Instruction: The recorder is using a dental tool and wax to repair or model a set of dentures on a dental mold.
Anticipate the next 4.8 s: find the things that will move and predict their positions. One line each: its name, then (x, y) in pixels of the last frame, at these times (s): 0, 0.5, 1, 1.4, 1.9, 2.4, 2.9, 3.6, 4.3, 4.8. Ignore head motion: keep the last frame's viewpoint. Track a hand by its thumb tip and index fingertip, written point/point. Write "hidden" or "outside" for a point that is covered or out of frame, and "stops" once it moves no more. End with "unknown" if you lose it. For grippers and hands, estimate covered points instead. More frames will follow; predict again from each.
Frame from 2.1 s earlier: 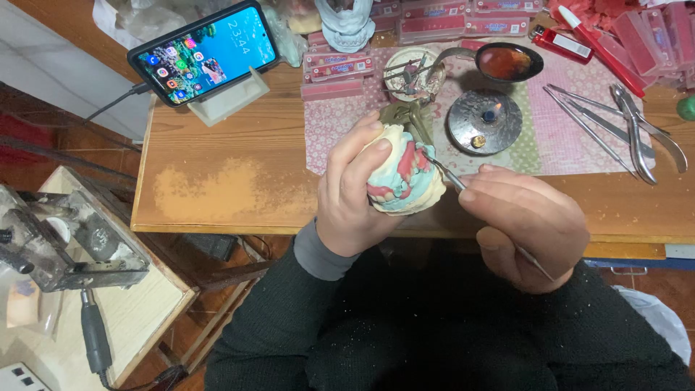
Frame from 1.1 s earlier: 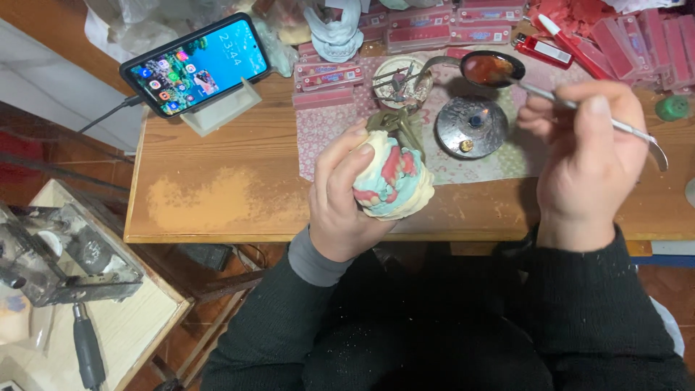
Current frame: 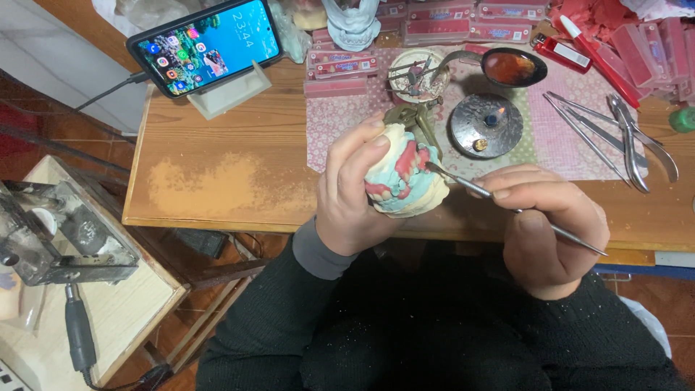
metal wax spatula with dark blade and pointed end: (514, 207) (492, 207) (491, 231) (491, 231) (497, 219) (526, 205) (642, 94) (600, 130) (566, 158) (566, 158)
long double-ended metal wax carver: (586, 139) (586, 139) (586, 139) (586, 139) (586, 139) (586, 139) (586, 139) (586, 139) (603, 131) (662, 144)
left hand: (435, 184)/(381, 141) (432, 184)/(384, 139) (428, 181)/(384, 137) (427, 179)/(382, 138) (429, 180)/(382, 136) (435, 184)/(382, 138) (426, 183)/(381, 136) (423, 188)/(396, 135) (419, 188)/(391, 127) (422, 185)/(395, 135)
right hand: (516, 213)/(506, 203) (481, 211)/(478, 196) (479, 231)/(473, 217) (477, 232)/(473, 216) (498, 227)/(487, 215) (519, 208)/(522, 191) (647, 82)/(651, 74) (591, 158)/(587, 146) (633, 159)/(631, 152) (633, 160)/(629, 147)

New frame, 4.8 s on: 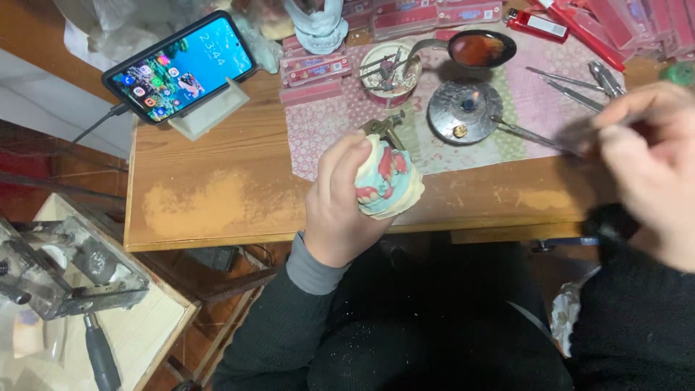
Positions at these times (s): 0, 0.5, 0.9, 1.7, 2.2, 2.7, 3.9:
long double-ended metal wax carver: (635, 117) (515, 128) (508, 124) (503, 128) (493, 122) (483, 117) (508, 200)
right hand: (613, 135)/(607, 123) (441, 171)/(453, 148) (434, 169)/(444, 153) (424, 172)/(431, 166) (424, 168)/(429, 160) (424, 166)/(428, 158) (436, 192)/(454, 187)

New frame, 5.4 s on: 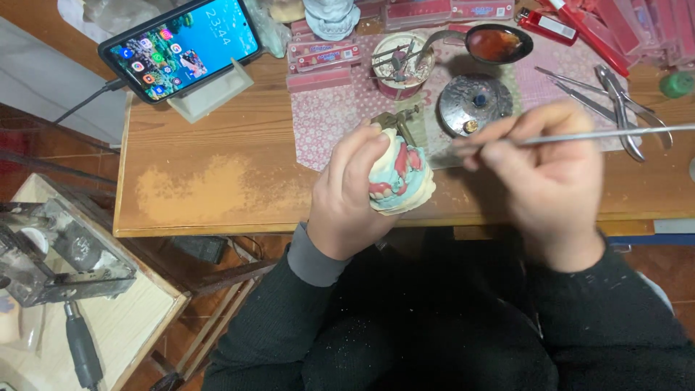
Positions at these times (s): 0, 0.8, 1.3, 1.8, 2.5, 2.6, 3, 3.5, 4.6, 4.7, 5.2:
dental molds with wax dentures on a brass articulator: (399, 166) (402, 169) (400, 167) (402, 167) (402, 170) (402, 170) (401, 171) (402, 171) (412, 211) (407, 224) (368, 210)
long double-ended metal wax carver: (570, 137) (535, 203) (526, 214) (522, 207) (622, 7) (618, 4) (690, 33) (570, 103) (572, 96) stops
left hand: (412, 184)/(381, 137) (416, 183)/(390, 146) (413, 185)/(390, 141) (412, 185)/(386, 141) (413, 189)/(386, 140) (413, 189)/(386, 140) (413, 187)/(384, 140) (420, 196)/(378, 147) (359, 209)/(402, 151) (384, 205)/(414, 162) (319, 138)/(386, 143)
right hand: (492, 146)/(525, 134) (450, 187)/(472, 191) (444, 184)/(469, 190) (446, 172)/(472, 180) (558, 20)/(582, 24) (555, 17)/(575, 28) (671, 43)/(680, 17) (599, 117)/(598, 116) (447, 258)/(418, 181) (435, 270)/(416, 189) (455, 321)/(423, 224)

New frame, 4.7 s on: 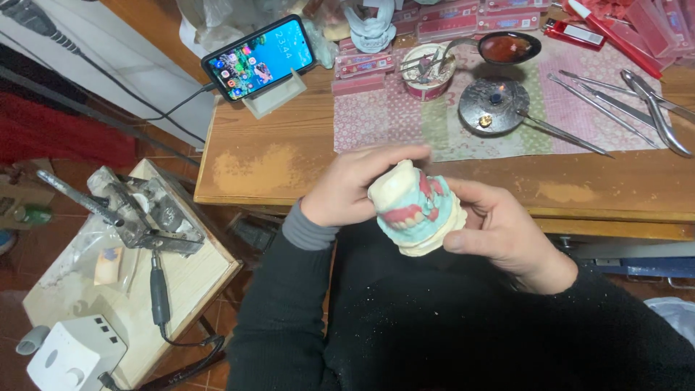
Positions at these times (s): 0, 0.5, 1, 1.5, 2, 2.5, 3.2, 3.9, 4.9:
dental molds with wax dentures on a brass articulator: (417, 206) (380, 184) (399, 186) (399, 172) (391, 121) (418, 81) (392, 98) (401, 90) (416, 100)
metal wax spatula with dark blade and pointed end: (564, 134) (564, 134) (564, 134) (564, 134) (553, 137) (583, 149) (563, 117) (576, 110) (568, 119)
left hand: (398, 188)/(422, 150) (343, 120)/(397, 131) (352, 198)/(422, 123) (377, 173)/(420, 129) (398, 122)/(406, 117) (415, 76)/(431, 83) (384, 115)/(416, 80) (395, 106)/(427, 81) (420, 101)/(431, 98)
right hand: (440, 249)/(431, 182) (451, 290)/(431, 206) (445, 263)/(444, 213) (426, 228)/(433, 186) (574, 137)/(585, 136) (580, 154)/(565, 146) (569, 114)/(559, 111) (603, 103)/(574, 108) (581, 120)/(558, 117)

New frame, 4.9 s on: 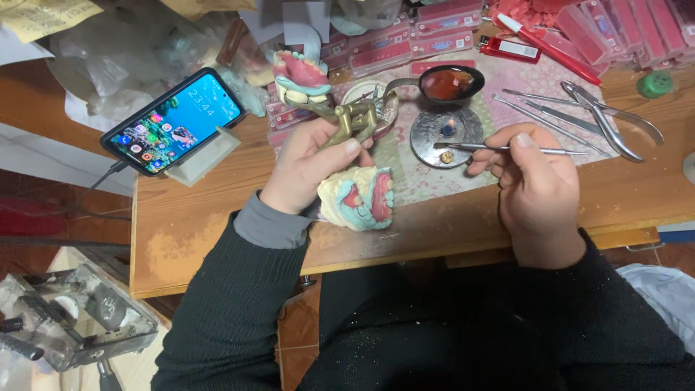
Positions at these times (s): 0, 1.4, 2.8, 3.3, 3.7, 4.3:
metal wax spatula with dark blade and pointed end: (510, 149) (503, 149) (529, 104) (445, 186) (440, 197) (468, 187)
left hand: (353, 149)/(365, 141) (354, 154)/(368, 145) (363, 152)/(377, 146) (361, 157)/(370, 152) (359, 155)/(369, 152) (356, 156)/(365, 156)
right hand: (522, 139)/(499, 139) (538, 136)/(512, 137) (549, 90)/(529, 88) (485, 179)/(469, 180) (475, 195)/(462, 187) (498, 177)/(480, 171)

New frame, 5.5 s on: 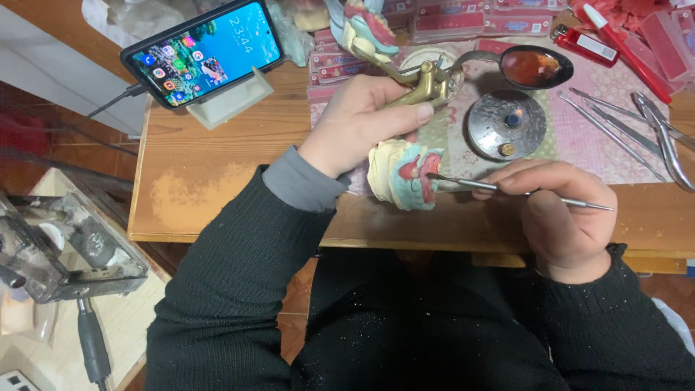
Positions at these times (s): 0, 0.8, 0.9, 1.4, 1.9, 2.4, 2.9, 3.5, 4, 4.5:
metal wax spatula with dark blade and pointed end: (520, 192) (592, 128) (617, 108) (617, 104) (513, 189) (512, 189) (511, 189) (626, 104) (583, 152) (509, 186)
left hand: (423, 112)/(419, 126) (420, 114)/(421, 123) (418, 111)/(423, 117) (420, 112)/(422, 120) (418, 119)/(424, 114) (420, 120)/(424, 120) (421, 121)/(421, 123) (419, 115)/(423, 117) stops
right hand: (533, 196)/(512, 190) (618, 123)/(582, 117) (648, 101)/(612, 90) (653, 90)/(614, 84) (520, 198)/(506, 190) (523, 208)/(505, 191) (514, 200)/(501, 186) (655, 95)/(625, 87) (587, 142)/(566, 145) (511, 200)/(497, 187)

